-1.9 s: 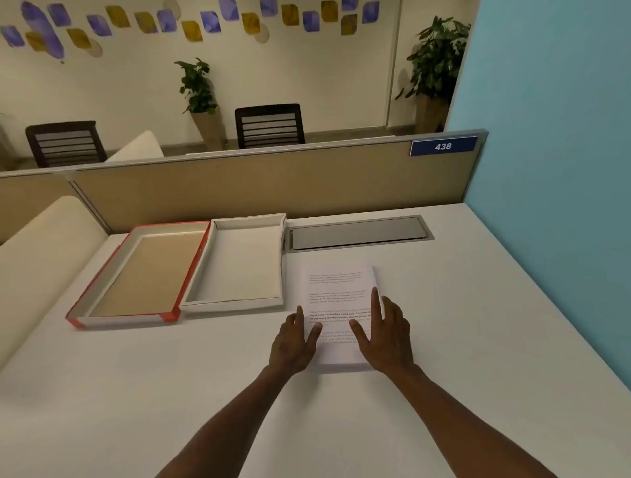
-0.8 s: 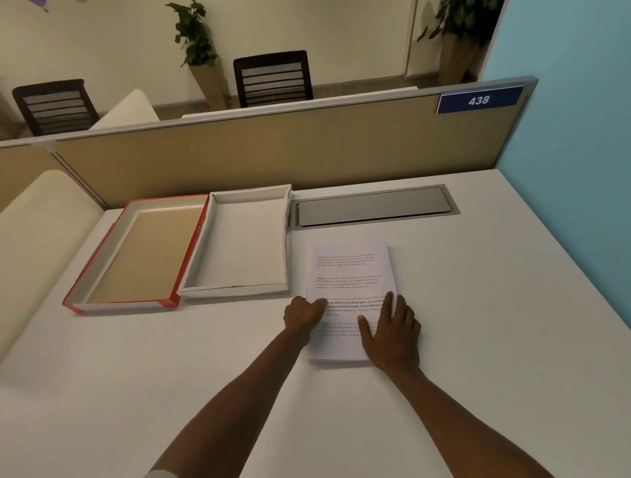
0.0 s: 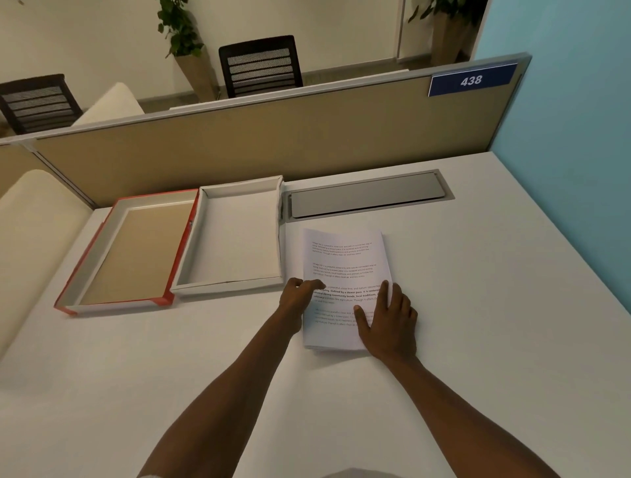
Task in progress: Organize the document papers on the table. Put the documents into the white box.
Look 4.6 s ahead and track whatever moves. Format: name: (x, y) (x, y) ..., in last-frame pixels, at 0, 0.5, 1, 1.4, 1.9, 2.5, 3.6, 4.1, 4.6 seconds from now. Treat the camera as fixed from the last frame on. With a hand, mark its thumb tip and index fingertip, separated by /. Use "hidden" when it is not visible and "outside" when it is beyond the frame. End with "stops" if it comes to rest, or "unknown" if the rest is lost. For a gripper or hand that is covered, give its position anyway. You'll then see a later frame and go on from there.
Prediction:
stack of printed papers: (345, 288) (346, 288) (345, 288) (348, 285) (354, 260) (354, 262) (353, 278) (347, 278) (267, 293)
left hand: (322, 286)/(310, 285) (319, 272)/(307, 277) (318, 254)/(314, 266) (317, 255)/(320, 253) (315, 247)/(316, 235) (323, 251)/(305, 236) (318, 278)/(299, 252) (297, 295)/(298, 277) (214, 285)/(219, 281)
right hand: (358, 308)/(386, 288) (357, 307)/(386, 286) (358, 306)/(387, 286) (381, 277)/(409, 268) (392, 238)/(390, 242) (403, 239)/(397, 238) (382, 279)/(398, 250) (387, 287)/(393, 278) (306, 286)/(307, 277)

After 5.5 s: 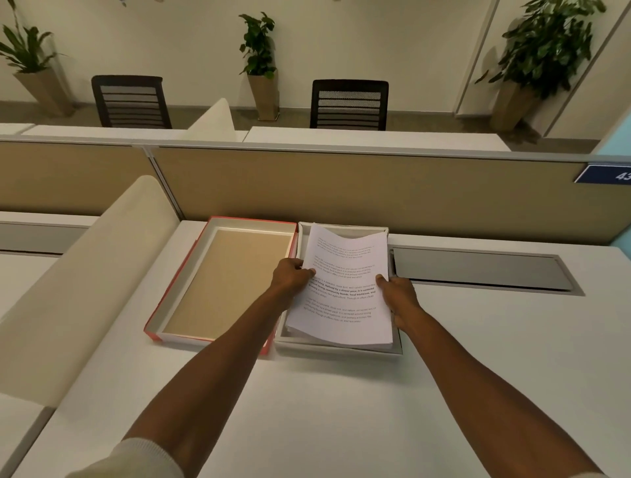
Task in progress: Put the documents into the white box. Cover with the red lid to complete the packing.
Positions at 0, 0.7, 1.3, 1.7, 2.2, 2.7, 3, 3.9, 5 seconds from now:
stack of printed papers: (343, 286) (336, 277) (332, 278) (330, 278) (314, 288) stops
red box lid: (227, 281) (227, 281) (227, 281) (227, 281) (227, 281) (227, 281) (229, 283) (231, 268) (237, 238)
left hand: (313, 269)/(311, 269) (320, 274)/(314, 253) (321, 285)/(315, 276) (325, 293)/(317, 277) (258, 325)/(246, 307) (195, 328)/(154, 340) (192, 330)/(167, 337) (208, 302)/(168, 292) (209, 311)/(233, 307)
right hand: (378, 277)/(374, 284) (362, 281)/(377, 279) (353, 298)/(367, 285) (343, 307)/(357, 295) (275, 354)/(279, 321) (266, 374)/(262, 338) (267, 372)/(262, 338) (160, 237)/(177, 250) (255, 236)/(243, 230)

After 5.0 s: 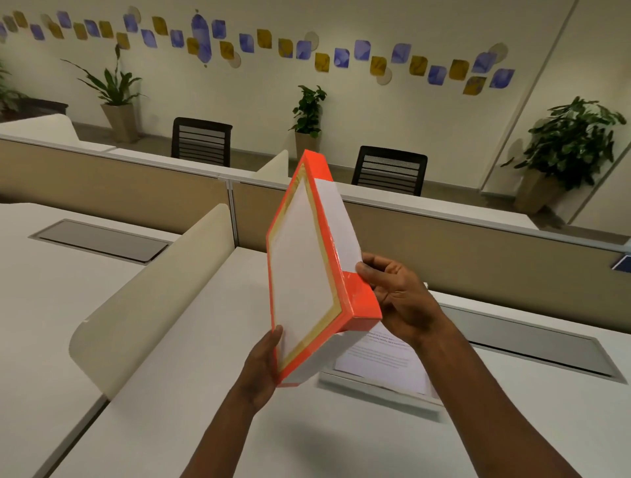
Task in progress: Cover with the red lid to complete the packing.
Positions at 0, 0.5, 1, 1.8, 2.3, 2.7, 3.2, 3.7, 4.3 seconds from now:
red box lid: (311, 268) (362, 297) (388, 331) (386, 324) (384, 328) stops
left hand: (280, 328)/(296, 329) (322, 340)/(302, 316) (349, 350)/(329, 328) (348, 336)/(334, 324) (338, 339)/(334, 333) (352, 315)/(339, 294) (357, 311)/(345, 295) (343, 332)/(331, 313) (337, 355)/(328, 334)
right hand: (356, 266)/(345, 259) (439, 328)/(427, 331) (444, 377)/(441, 375) (437, 365)/(439, 360) (433, 365)/(444, 353) (418, 336)/(435, 320) (407, 325)/(418, 314) (423, 362)/(437, 345) (421, 385)/(438, 366)

